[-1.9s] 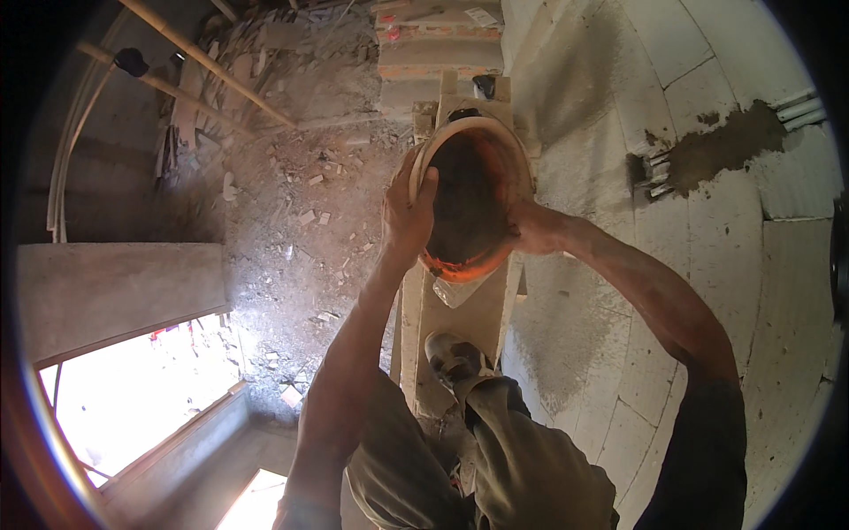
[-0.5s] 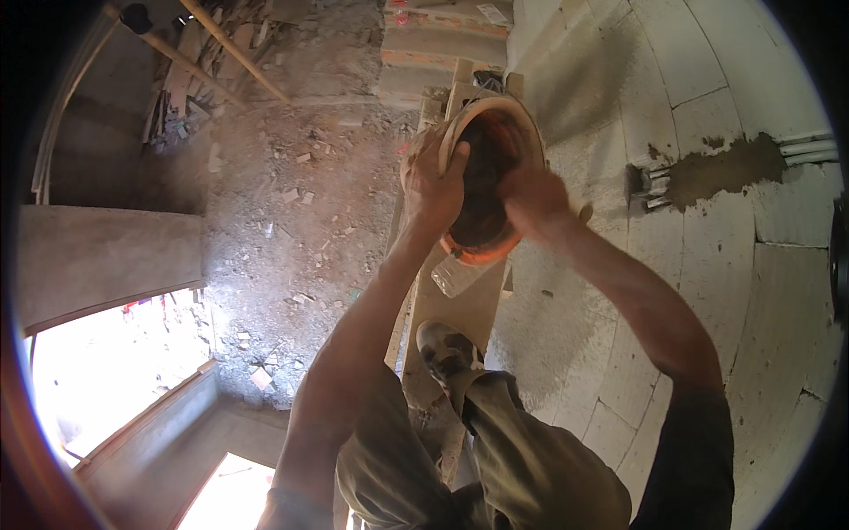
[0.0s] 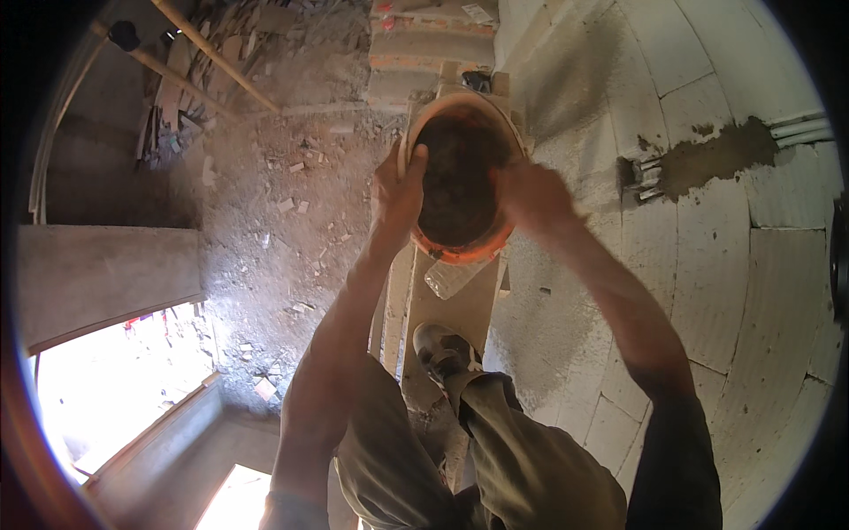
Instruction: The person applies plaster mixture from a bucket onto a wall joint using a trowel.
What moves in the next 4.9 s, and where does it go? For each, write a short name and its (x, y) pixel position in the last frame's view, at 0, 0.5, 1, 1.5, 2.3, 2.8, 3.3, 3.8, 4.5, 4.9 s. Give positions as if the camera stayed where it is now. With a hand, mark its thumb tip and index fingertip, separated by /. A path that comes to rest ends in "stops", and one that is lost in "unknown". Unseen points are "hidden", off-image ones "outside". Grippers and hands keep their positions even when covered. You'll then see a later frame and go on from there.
orange plaster bucket: (463, 178) (463, 183) (463, 183) (467, 180) (439, 179) (439, 179) (426, 195) (670, 181) (730, 234) (341, 280)
pointed metal trowel: (478, 183) (459, 213) (463, 224) (454, 228) (696, 150) (760, 214) (690, 194) (695, 237) (711, 338) hidden
left hand: (421, 145)/(423, 147) (420, 156)/(422, 150) (420, 157)/(419, 152) (427, 154)/(425, 148) (381, 154)/(391, 150) (393, 174)/(390, 154) (371, 238)/(365, 214) (597, 378)/(549, 218) outside/(528, 247) (236, 420)/(213, 324)
right hand: (503, 185)/(510, 185) (480, 230)/(496, 240) (498, 249)/(513, 254) (490, 258)/(493, 267) (732, 233)/(716, 231) (761, 264)/(750, 271) (721, 275)/(719, 271) (742, 347)/(755, 334) (758, 456)/(741, 455) unknown

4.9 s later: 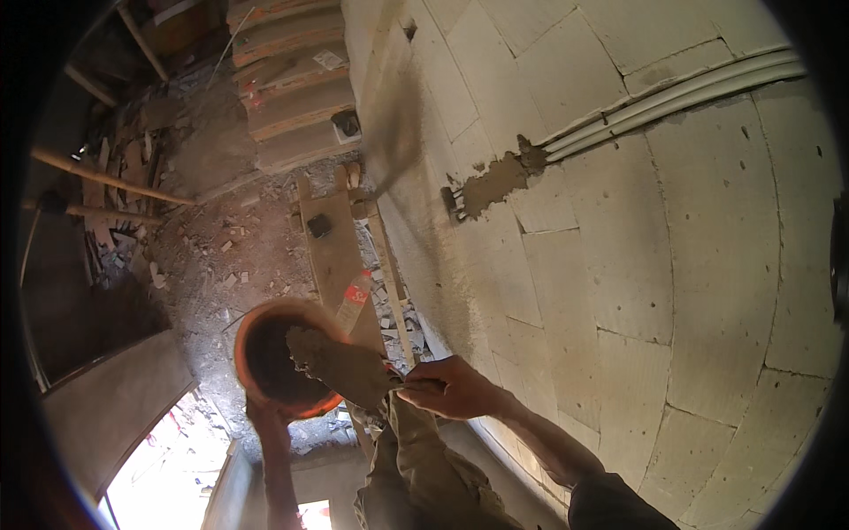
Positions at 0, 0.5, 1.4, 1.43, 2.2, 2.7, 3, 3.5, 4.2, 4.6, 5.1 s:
orange plaster bucket: (288, 358) (276, 369) (352, 379) (353, 380) (297, 383) (285, 380) (321, 378) (343, 399) (327, 395) (330, 397) (324, 411)
pointed metal trowel: (350, 370) (587, 247) (375, 401) (371, 402) (382, 367) (617, 245) (538, 249) (548, 210) (531, 172) (564, 174) (591, 203)
left hand: (278, 403)/(262, 383) (264, 406)/(244, 384) (332, 430)/(304, 388) (334, 430)/(304, 386) (282, 426)/(263, 401) (274, 425)/(253, 400) (308, 428)/(285, 403) (331, 453)/(309, 431) (317, 448)/(294, 427) (322, 450)/(298, 425) (320, 458)/(295, 434)
right hand: (408, 399)/(410, 391) (597, 302)/(590, 312) (406, 417)/(410, 409) (404, 418)/(409, 410) (452, 388)/(451, 385) (627, 302)/(616, 310) (536, 300)/(535, 303) (533, 255)/(541, 256) (521, 225)/(531, 219) (555, 213)/(562, 213) (580, 252)/(584, 250)

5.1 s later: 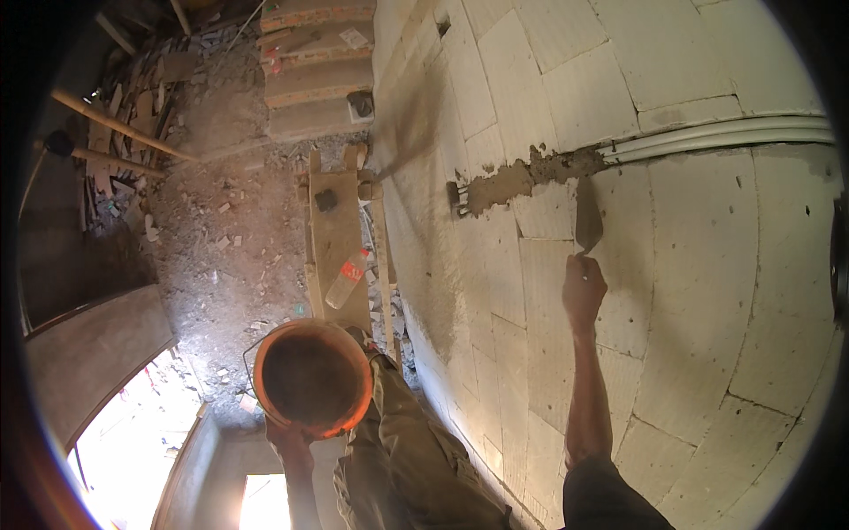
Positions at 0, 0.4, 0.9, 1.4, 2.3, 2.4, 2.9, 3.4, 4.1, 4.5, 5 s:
orange plaster bucket: (312, 378) (310, 372) (320, 368) (313, 371) (333, 365) (335, 365) (321, 374) (315, 364) (322, 355) (321, 359) (319, 361)
pointed metal trowel: (588, 220) (576, 181) (605, 185) (571, 186) (559, 186) (574, 186) (588, 211) (545, 176) (523, 177) (537, 177) (548, 206)
left hand: (303, 423)/(281, 397) (300, 420)/(278, 394) (306, 417)/(284, 389) (301, 420)/(279, 392) (316, 414)/(297, 387) (318, 414)/(297, 387) (311, 420)/(288, 397) (302, 408)/(284, 383) (307, 401)/(287, 375) (306, 403)/(284, 378) (307, 409)/(284, 383)
right hand: (571, 262)/(575, 261) (567, 219)/(571, 220) (596, 227)/(592, 233) (561, 221)/(554, 229) (551, 217)/(554, 220) (565, 218)/(567, 224) (572, 248)/(572, 250) (536, 207)/(535, 220) (501, 207)/(506, 211) (521, 209)/(522, 213) (537, 243)/(539, 240)

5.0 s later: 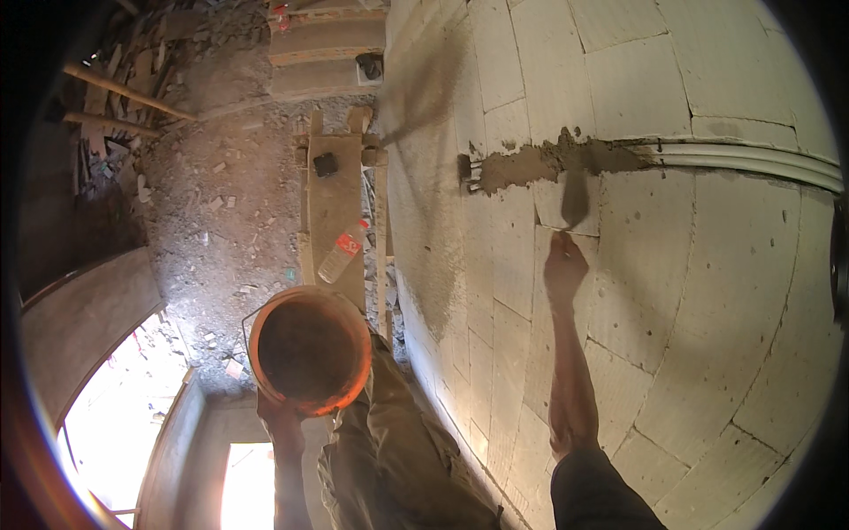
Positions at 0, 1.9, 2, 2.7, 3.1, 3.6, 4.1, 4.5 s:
orange plaster bucket: (309, 350) (349, 406) (349, 406) (310, 354) (253, 334) (279, 330) (292, 328) (284, 323)
pointed metal trowel: (574, 196) (361, 426) (363, 427) (397, 387) (549, 228) (621, 236) (630, 195) (605, 181)
left hand: (296, 404)/(270, 373) (327, 452)/(300, 410) (326, 453)/(302, 413) (287, 405)/(271, 381) (239, 385)/(217, 353) (259, 386)/(239, 357) (271, 384)/(252, 357) (262, 386)/(242, 347)
right hand: (559, 235)/(560, 232) (390, 437)/(396, 430) (389, 439)/(394, 433) (442, 437)/(449, 419) (593, 305)/(584, 303) (616, 300)/(608, 303) (604, 232)/(599, 234) (581, 209)/(579, 215)

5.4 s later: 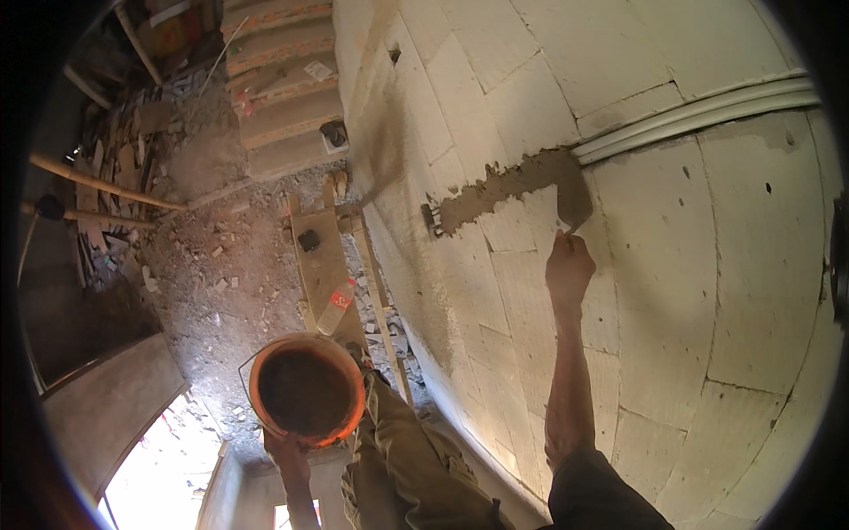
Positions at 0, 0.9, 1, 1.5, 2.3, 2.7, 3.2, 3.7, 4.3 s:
orange plaster bucket: (306, 390) (339, 392) (342, 394) (345, 396) (276, 390) (268, 401) (293, 404) (297, 407) (304, 428)
pointed metal trowel: (573, 199) (358, 396) (357, 406) (357, 406) (422, 304) (651, 245) (584, 197) (613, 185) (622, 265)
left hand: (297, 435)/(278, 415) (326, 444)/(308, 413) (327, 448)/(302, 408) (330, 442)/(303, 394) (272, 436)/(249, 413) (265, 443)/(242, 421) (289, 453)/(265, 426) (293, 455)/(270, 432) (300, 474)/(271, 445)
right hand: (561, 236)/(562, 242) (387, 412)/(397, 411) (387, 414)/(396, 413) (375, 428)/(384, 423) (507, 377)/(497, 371) (652, 307)/(637, 312) (571, 243)/(589, 233) (604, 222)/(611, 226) (608, 337)/(613, 337)

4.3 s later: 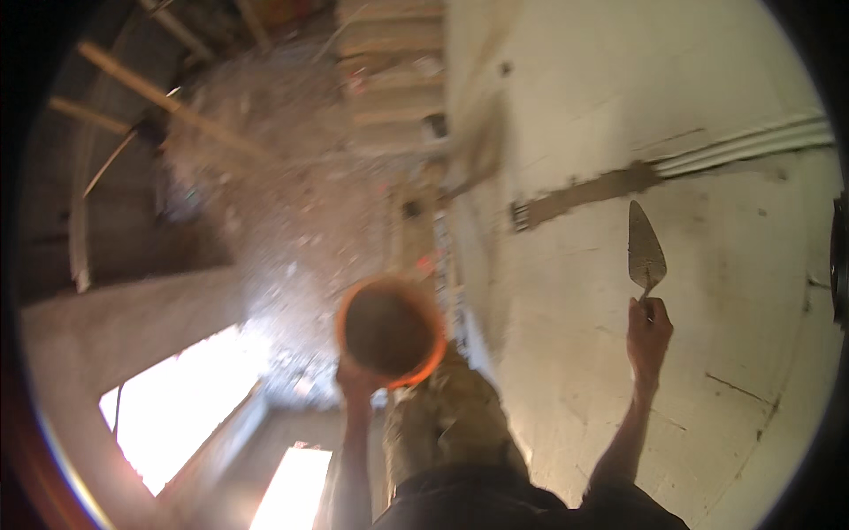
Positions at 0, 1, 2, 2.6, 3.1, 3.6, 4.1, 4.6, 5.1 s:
orange plaster bucket: (390, 331) (435, 339) (351, 308) (376, 312) (371, 310) (370, 313) (380, 313) (406, 315) (493, 296)
pointed metal trowel: (645, 254) (441, 354) (716, 225) (657, 194) (657, 210) (641, 206) (685, 205) (698, 255) (545, 303)
left hand: (373, 367)/(356, 341) (409, 382)/(392, 331) (334, 350)/(318, 323) (352, 356)/(339, 334) (348, 353)/(333, 330) (349, 359)/(331, 332) (354, 358)/(339, 329) (374, 363)/(362, 330) (440, 339)/(436, 298)
right hand: (627, 304)/(632, 308) (452, 389)/(454, 389) (717, 268)/(704, 275) (639, 226)/(641, 234) (640, 241)/(644, 245) (627, 242)/(641, 236) (666, 234)/(670, 237) (673, 295)/(676, 301) (561, 364)/(570, 340)

